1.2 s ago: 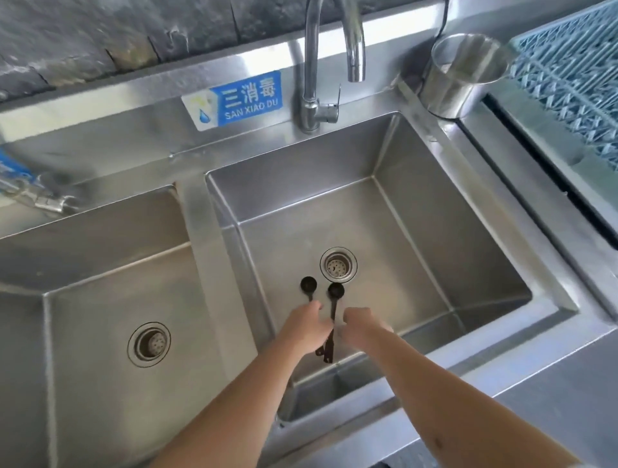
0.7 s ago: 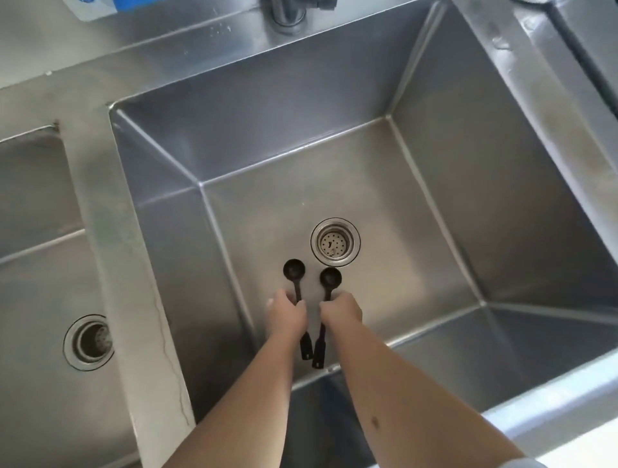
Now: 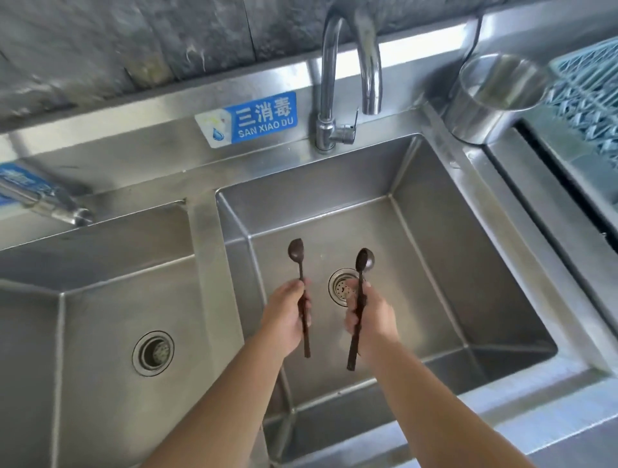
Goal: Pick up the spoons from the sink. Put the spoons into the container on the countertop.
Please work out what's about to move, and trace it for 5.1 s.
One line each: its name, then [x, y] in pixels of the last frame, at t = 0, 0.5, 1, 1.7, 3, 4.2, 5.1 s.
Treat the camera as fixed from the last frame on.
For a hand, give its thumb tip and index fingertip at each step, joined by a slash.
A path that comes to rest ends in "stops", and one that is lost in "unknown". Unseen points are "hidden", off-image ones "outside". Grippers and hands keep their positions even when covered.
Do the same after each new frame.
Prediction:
dark brown long-handled spoon: [302, 297] [272, 362] outside hidden hidden hidden hidden
dark brown long-handled spoon: [358, 309] [333, 377] outside hidden hidden hidden hidden
left hand: [301, 286]/[312, 285] [277, 341]/[281, 345] outside unknown
right hand: [359, 287]/[345, 289] [327, 350]/[322, 356] outside unknown

